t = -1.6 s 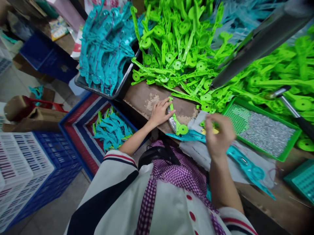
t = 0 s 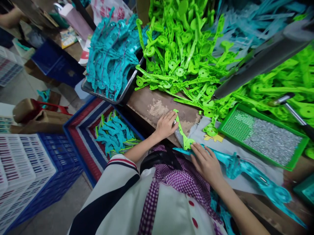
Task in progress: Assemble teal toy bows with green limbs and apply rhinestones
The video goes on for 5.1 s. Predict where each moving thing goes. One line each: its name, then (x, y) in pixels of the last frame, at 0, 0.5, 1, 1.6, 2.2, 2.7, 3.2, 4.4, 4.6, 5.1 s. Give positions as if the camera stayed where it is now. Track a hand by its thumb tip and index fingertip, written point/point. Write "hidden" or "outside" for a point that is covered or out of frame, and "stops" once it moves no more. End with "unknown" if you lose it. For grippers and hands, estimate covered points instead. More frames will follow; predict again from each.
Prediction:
teal toy bow body: (233, 164) (235, 165) (236, 165) (235, 165) (235, 165) (240, 167) stops
green bow limb: (182, 133) (179, 127) (177, 126) (178, 125) (180, 126) (184, 134) (184, 133) (185, 133) (187, 135) (187, 136)
gray electric screwdriver: (260, 60) (260, 60) (260, 60) (260, 60) (260, 60) (260, 60) outside outside (236, 87) (200, 87)
left hand: (177, 122)/(178, 115) (177, 121)/(178, 116) (174, 111)/(173, 111) (176, 109)/(176, 113) (177, 113)/(177, 111) (180, 129)/(182, 124) (180, 129)/(182, 122) (185, 125)/(184, 116) (186, 127)/(186, 123) (186, 129)/(187, 125)
right hand: (192, 155)/(190, 146) (179, 145)/(177, 133) (180, 146)/(177, 135) (180, 146)/(180, 136) (182, 146)/(179, 135) (238, 102)/(276, 75) (290, 80)/(276, 86) outside/(283, 93) (218, 92)/(210, 94) (186, 89)/(185, 94)

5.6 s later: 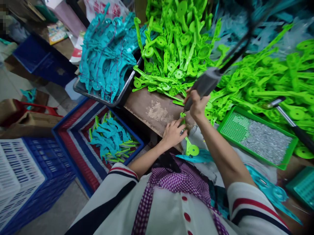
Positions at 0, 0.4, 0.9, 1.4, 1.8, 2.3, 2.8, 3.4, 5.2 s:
teal toy bow body: (246, 170) (246, 170) (246, 170) (246, 170) (246, 170) (246, 170) (246, 170) (246, 170) (236, 169)
green bow limb: (187, 138) (185, 136) (186, 135) (186, 135) (185, 136) (186, 135) (186, 136) (186, 137) (184, 127)
gray electric screwdriver: (204, 86) outside (310, 94) (311, 92) (309, 89) outside outside (288, 134) (205, 121)
left hand: (186, 131)/(186, 128) (180, 127)/(181, 122) (178, 127)/(180, 123) (178, 127)/(180, 124) (178, 127)/(179, 124) (178, 127)/(180, 124) (178, 127)/(180, 124) (188, 144)/(189, 139) (195, 161)/(199, 151)
right hand: (192, 91)/(189, 95) (300, 110)/(275, 107) (293, 92)/(275, 94) (294, 89)/(273, 93) (294, 87)/(272, 91) (299, 89)/(276, 92) (308, 89)/(283, 89) (259, 126)/(242, 120) (185, 124)/(186, 125)

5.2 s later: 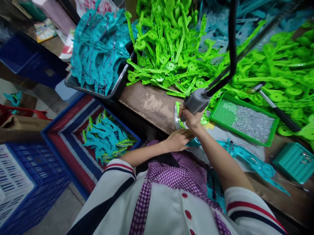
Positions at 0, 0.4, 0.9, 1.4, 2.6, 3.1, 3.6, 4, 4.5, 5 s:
teal toy bow body: (229, 148) (226, 146) (225, 143) (224, 143) (226, 144) (214, 140) (204, 138) (197, 136) (194, 134) (198, 136)
green bow limb: (179, 116) (178, 116) (173, 109) (171, 109) (174, 109) (167, 105) (161, 102) (156, 100) (154, 99) (158, 105)
gray electric screwdriver: (197, 102) outside outside (305, 82) (221, 117) (226, 119) (231, 120) (288, 100) (267, 58) (267, 58)
thin dark bowstring: hidden hidden hidden hidden hidden hidden hidden (281, 161) (248, 156) (240, 145)
left hand: (192, 147)/(195, 137) (194, 138)/(197, 135) (191, 127)/(191, 125) (192, 127)/(190, 126) (188, 125)/(193, 122) unknown
right hand: (179, 108)/(181, 111) outside/(283, 111) (299, 92)/(281, 98) (288, 83)/(269, 86) (201, 124)/(188, 115) unknown

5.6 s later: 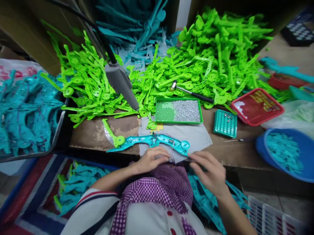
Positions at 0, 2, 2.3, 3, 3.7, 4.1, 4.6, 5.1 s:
green bow limb: hidden hidden hidden hidden hidden (205, 68) (199, 138) (203, 130)
thin dark bowstring: (176, 155) hidden hidden (167, 146) (171, 146) (173, 148) (173, 154) (172, 152)
bunch of green bow limbs: (216, 36) (215, 27) (206, 33) (199, 52) stops
right hand: (185, 163)/(180, 152) (215, 29)/(228, 25) (208, 40)/(220, 28) (196, 93)/(193, 88) (192, 73)/(196, 67) (206, 76)/(205, 72) (193, 158)/(189, 150) (192, 148)/(190, 138)

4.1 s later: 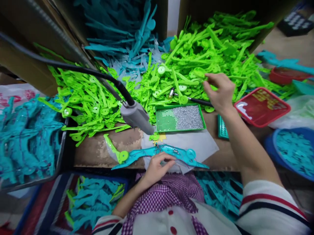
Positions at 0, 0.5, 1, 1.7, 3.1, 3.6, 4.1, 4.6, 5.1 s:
teal toy bow body: (158, 151) (160, 151) (161, 152) (158, 154) (164, 155) stops
green bow limb: (201, 75) (204, 145) (207, 136) (201, 141) (200, 145) (202, 141) stops
thin dark bowstring: (179, 166) (180, 168) (178, 164) (179, 164) (180, 155) (201, 159) (201, 154) (201, 158) (202, 156)
left hand: (173, 162)/(175, 162) (175, 162)/(176, 162) (173, 156)/(174, 156) (173, 157)/(174, 156) (171, 156)/(175, 153) (206, 167)/(208, 158) (200, 154)/(203, 153) (201, 156)/(202, 156) (203, 156)/(203, 156)
right hand: (204, 86)/(202, 81) (200, 169)/(195, 162) (199, 160)/(195, 148) (194, 152)/(189, 150) (190, 162)/(189, 159) (202, 160)/(203, 159) (202, 154)/(202, 151) (203, 157)/(203, 156) (205, 156)/(204, 156)

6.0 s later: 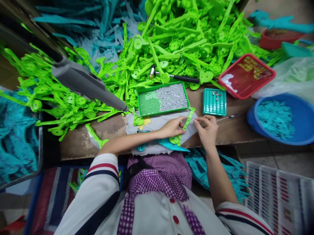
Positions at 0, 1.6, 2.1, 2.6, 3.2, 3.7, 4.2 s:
thin dark bowstring: (190, 131) (192, 130) (192, 131) (192, 137) (190, 133) (184, 125) (185, 126)
left hand: (185, 133)/(188, 120) (185, 133)/(189, 121) (188, 130)/(192, 121) (190, 133)/(191, 136) (184, 123)/(188, 126) (180, 125)/(181, 126) (179, 130)/(182, 131)
right hand: (195, 120)/(195, 120) (188, 118)/(189, 117) stops

